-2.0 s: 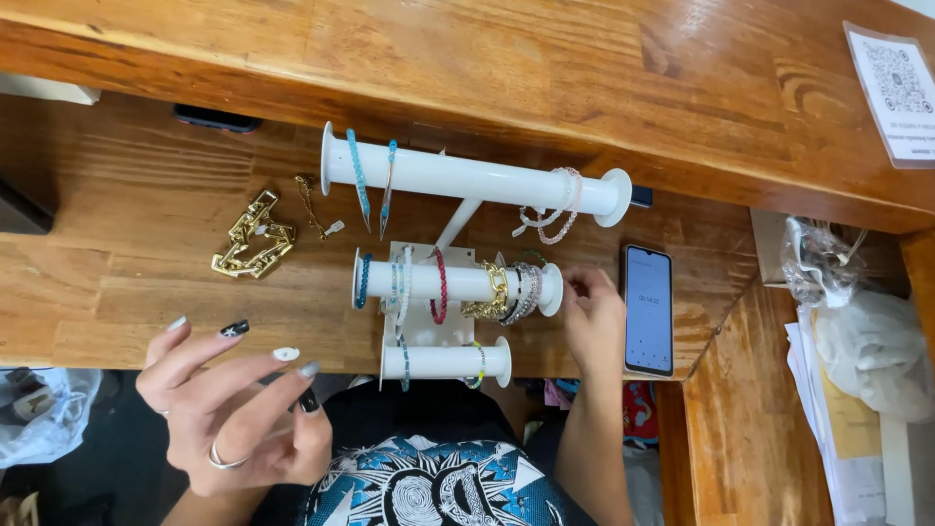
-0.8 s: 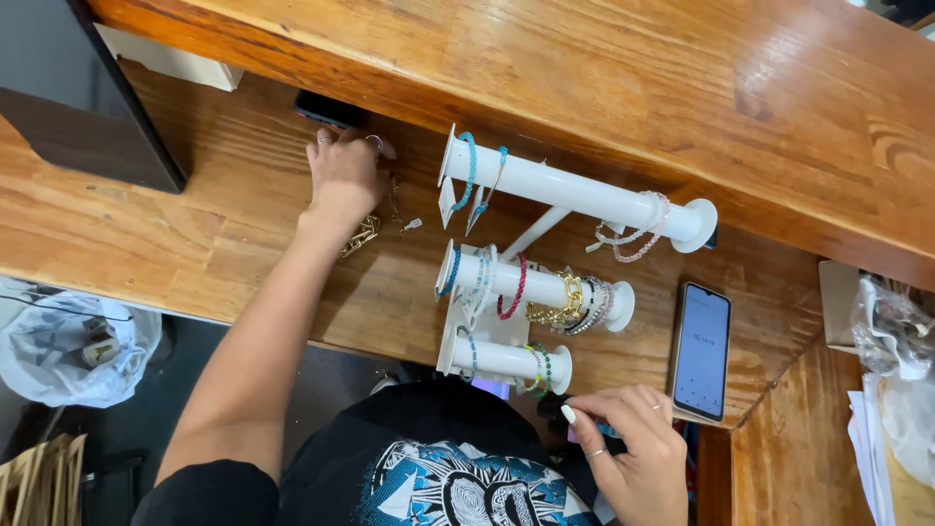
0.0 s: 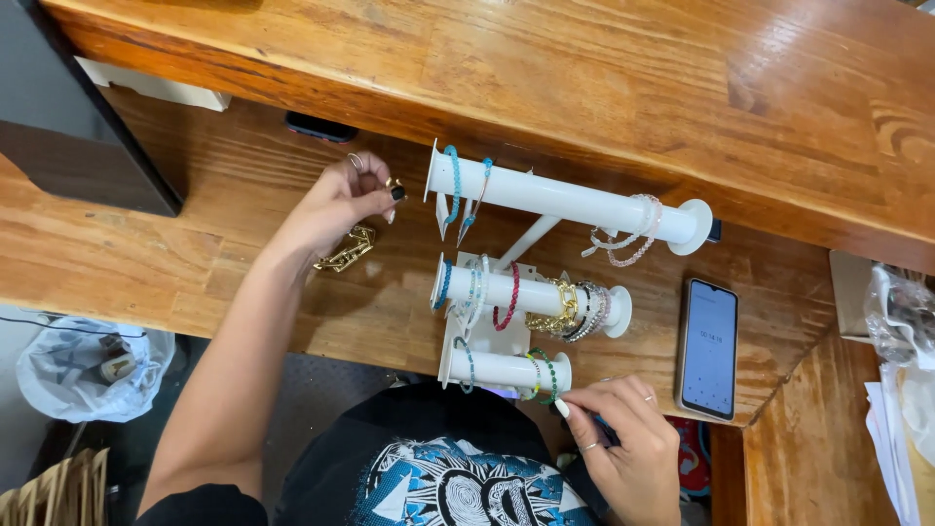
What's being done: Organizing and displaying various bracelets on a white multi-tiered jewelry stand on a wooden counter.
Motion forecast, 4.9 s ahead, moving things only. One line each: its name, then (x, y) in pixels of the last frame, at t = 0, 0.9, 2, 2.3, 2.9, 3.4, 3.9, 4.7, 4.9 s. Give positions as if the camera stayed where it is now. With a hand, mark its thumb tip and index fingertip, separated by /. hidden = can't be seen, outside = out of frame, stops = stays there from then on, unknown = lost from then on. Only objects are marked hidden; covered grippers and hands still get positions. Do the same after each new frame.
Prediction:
thin gold chain bracelet: (393, 187) (433, 359) (473, 367) stops
chunky gold link bracelet: (346, 250) (346, 250) (346, 250) (346, 250) (364, 211) (426, 163) (461, 191) (490, 182) (476, 194)
pale pink bead bracelet: (638, 232) (638, 232) (638, 232) (638, 232) (638, 232) (638, 232) (638, 232) (672, 237) (696, 226)
gray-blue bead bracelet: (467, 365) (469, 359) (512, 369) stops
left hand: (391, 202)/(389, 188) (433, 371)/(423, 364) (402, 374)/(406, 371) (331, 229)/(303, 208) (371, 192)/(354, 188) (410, 192)/(402, 160) (474, 210)/(470, 157) (493, 226)/(495, 188) (459, 283)/(468, 278)
right hand: (566, 405)/(566, 398) (493, 384)/(473, 372) (560, 387)/(559, 371) (592, 379)/(596, 369) (589, 372)/(592, 360) (591, 379)/(590, 366) (605, 357)/(606, 346) (676, 254)/(677, 256) (715, 228)/(716, 232)

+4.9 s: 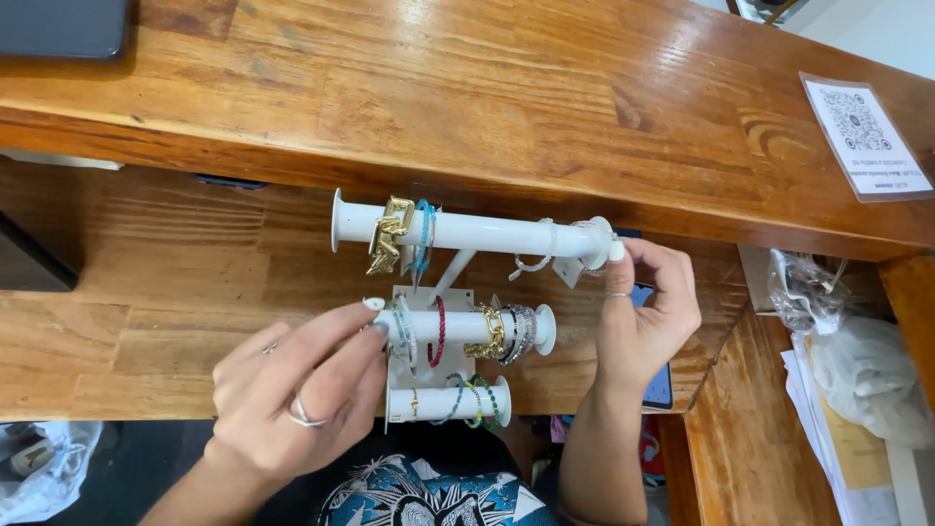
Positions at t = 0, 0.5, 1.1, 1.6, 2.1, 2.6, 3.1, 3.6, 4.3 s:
chunky gold link bracelet: (390, 235) (390, 235) (385, 240) (303, 217) (325, 279) (306, 289) stops
pale pink bead bracelet: (596, 245) (567, 281) (527, 291) (521, 297) stops
white braided bracelet: (536, 250) (536, 250) (536, 250) (536, 250) (536, 250) (546, 255) (600, 249) (545, 275) (547, 302)
turquoise bead bracelet: (422, 237) (422, 237) (422, 237) (422, 237) (422, 237) (422, 237) (422, 237) (406, 231) (309, 227)
left hand: (372, 335)/(379, 330) (355, 294)/(322, 274) (376, 273)/(363, 264) (260, 213)/(253, 214) (295, 257)/(290, 255) (293, 278)/(281, 258) (421, 274)/(402, 260) (389, 258)/(390, 263) (289, 222)/(299, 243)
right hand: (616, 244)/(618, 247) (588, 256)/(587, 249) (546, 285)/(551, 273) (557, 302)/(553, 294) (541, 284)/(544, 276) (564, 276)/(561, 277) (629, 257)/(636, 251) (572, 264)/(572, 250) (578, 300)/(576, 294)

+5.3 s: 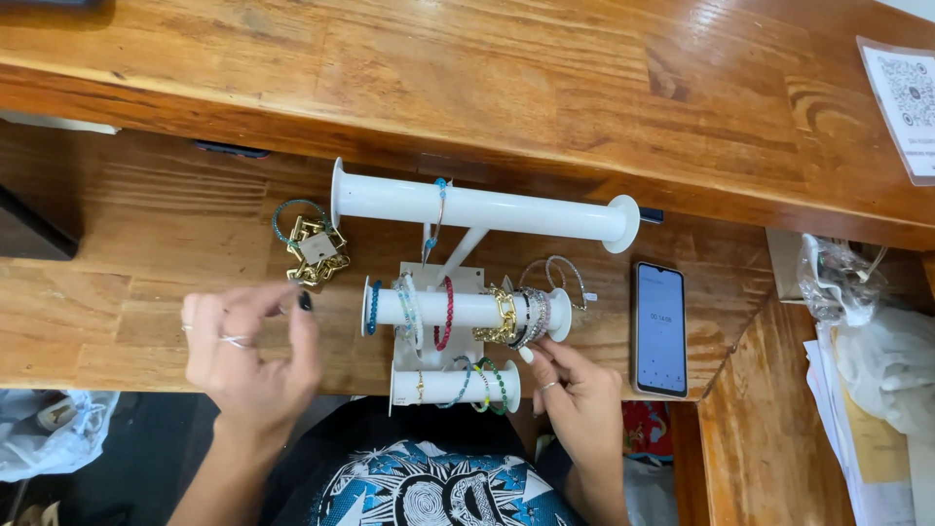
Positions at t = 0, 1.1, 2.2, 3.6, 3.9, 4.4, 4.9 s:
dark teal bead bracelet: (373, 307) (367, 316) (313, 288) (284, 290) stops
pale blue crystal bracelet: (405, 308) (405, 308) (405, 308) (405, 308) (404, 312) (378, 314) (326, 279)
pink crystal bracelet: (541, 317) (541, 317) (541, 317) (563, 298) (553, 286) stops
clear crystal bracelet: (546, 317) (566, 316) (547, 281) hidden hidden hidden hidden
left hand: (293, 294)/(293, 289) (357, 343)/(353, 337) (286, 282)/(284, 264) (419, 355)/(391, 338) (407, 347)/(398, 330) (373, 346)/(366, 351) (323, 295)/(329, 290)
right hand: (534, 358)/(529, 339) (575, 320)/(561, 303) (572, 350)/(575, 339) (582, 306)/(576, 304) (561, 302)/(563, 290) (582, 302)/(581, 284) (572, 343)/(574, 337)

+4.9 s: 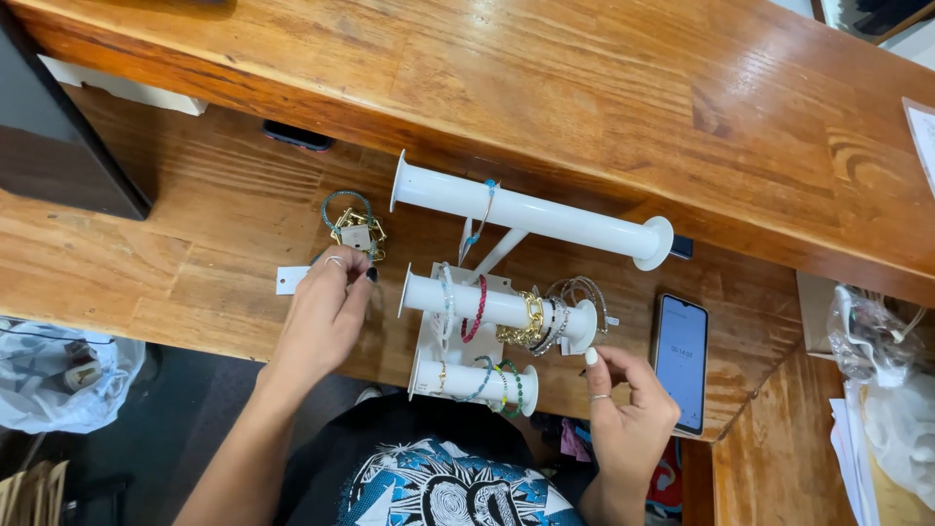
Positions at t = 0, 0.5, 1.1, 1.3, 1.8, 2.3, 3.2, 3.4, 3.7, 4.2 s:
pale blue crystal bracelet: (365, 266) (331, 259) (337, 263) (337, 263) (337, 263) (337, 263) hidden hidden hidden hidden
white and pale blue bead bracelet: (447, 305) (447, 305) (447, 305) (452, 304) (450, 304) (448, 307) (405, 277) (402, 274) (397, 286) (402, 295)
silver bead bracelet: (558, 327) (558, 327) (577, 329) (590, 309) (578, 299) (575, 293) hidden hidden hidden hidden
left hand: (360, 280)/(366, 277) (304, 259)/(304, 246) (425, 338)/(432, 322) (425, 339)/(440, 320) (446, 344)/(449, 331) (431, 337)/(429, 331) (382, 287)/(381, 287) (377, 281)/(373, 279) (379, 278)/(363, 267) (448, 336)/(393, 302)
right hand: (592, 357)/(594, 352) (596, 373)/(596, 369) (575, 362)/(584, 352) (610, 344)/(610, 342) (578, 325)/(587, 315) (605, 324)/(610, 314) (586, 361)/(588, 358) (586, 366)/(589, 365) (580, 370)/(585, 366) (581, 382)/(584, 375)

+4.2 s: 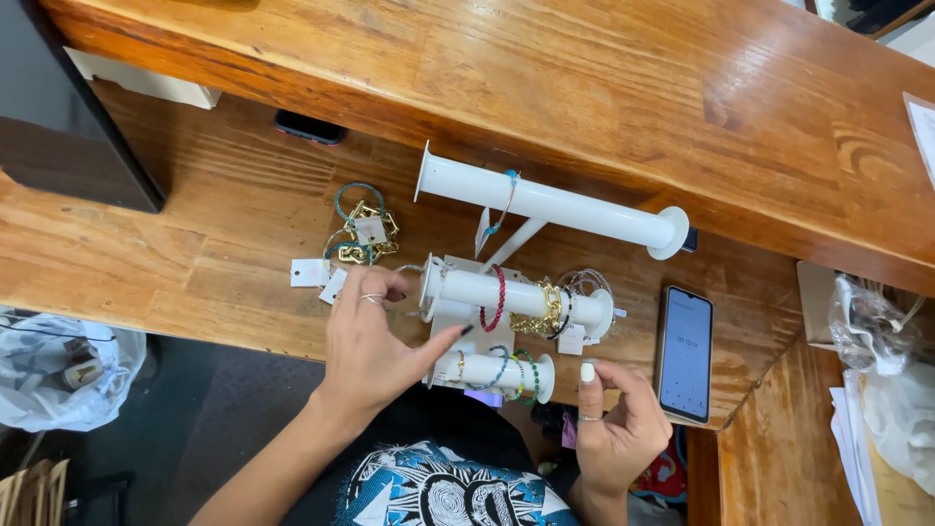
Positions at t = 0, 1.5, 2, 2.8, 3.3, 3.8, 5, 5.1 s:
white and pale blue bead bracelet: (413, 285) (361, 247) (335, 254) (332, 244) stops
red bead bracelet: (494, 298) (494, 298) (494, 298) (494, 298) (510, 282) (448, 276) (404, 292) (404, 292)
gold curb chain bracelet: (544, 308) (544, 308) (544, 308) (544, 308) (544, 308) (544, 308) (559, 310) (586, 310)
black bead bracelet: (564, 313) (564, 313) (564, 313) (564, 313) (570, 316) (618, 299) hidden hidden
left hand: (458, 325)/(404, 292) (341, 236)/(346, 220) (317, 238)/(332, 224) (497, 356)/(475, 337) (473, 306)/(506, 288) (421, 282)/(432, 263) (379, 280)/(377, 239) (379, 266)/(382, 243)
right hand: (590, 370)/(592, 363) (630, 332)/(623, 331) (612, 311)/(604, 304) (597, 366)/(594, 366) (552, 343)/(558, 336) (636, 311)/(634, 307) (584, 314)/(588, 320) (620, 313)/(627, 318)

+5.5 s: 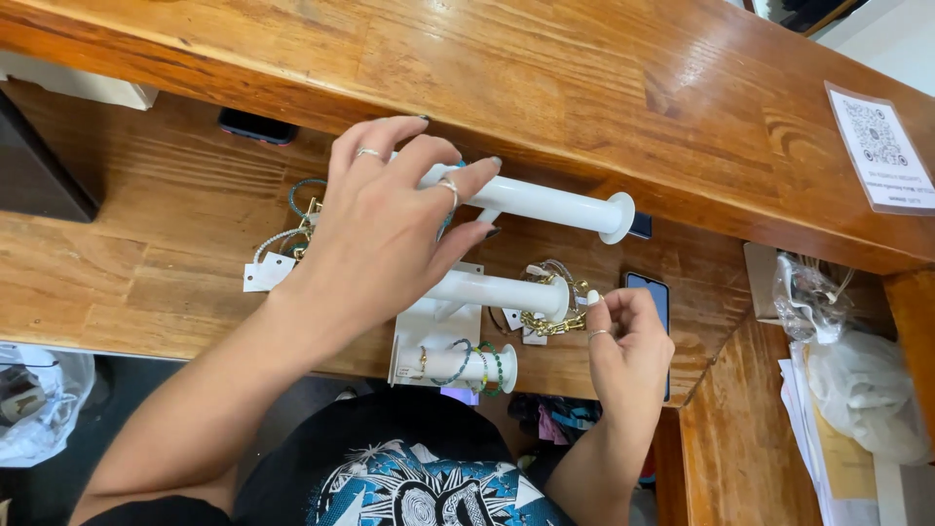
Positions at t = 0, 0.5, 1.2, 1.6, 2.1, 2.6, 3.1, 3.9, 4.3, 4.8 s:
thin gold chain bracelet: (422, 359) (422, 359) (422, 359) (422, 359) hidden hidden hidden hidden hidden (224, 212)
cord bracelet with blue beads: (450, 205) (461, 162) (359, 212) (351, 248) stops
gold curb chain bracelet: (560, 307) (535, 312) (525, 311) stops
green bead bracelet: (497, 368) (497, 368) (497, 368) (497, 368) (491, 358) (510, 359) (516, 319) stops
left hand: (485, 222)/(491, 169) (450, 153)/(455, 139) (343, 199)/(349, 187) (327, 234)/(317, 207) (423, 365)/(439, 350) (429, 369)/(423, 369) (401, 365)/(379, 372) (356, 307)/(336, 318) (337, 292)/(328, 296) (226, 244)/(221, 243)
right hand: (596, 301)/(597, 313) (551, 306)/(555, 298) (565, 328)/(562, 307) (524, 364)/(528, 347) (503, 369)/(493, 349) (540, 362)/(539, 357) (536, 325)/(532, 331) (498, 372)/(498, 353) (495, 374)/(492, 362) (499, 371)/(498, 369)

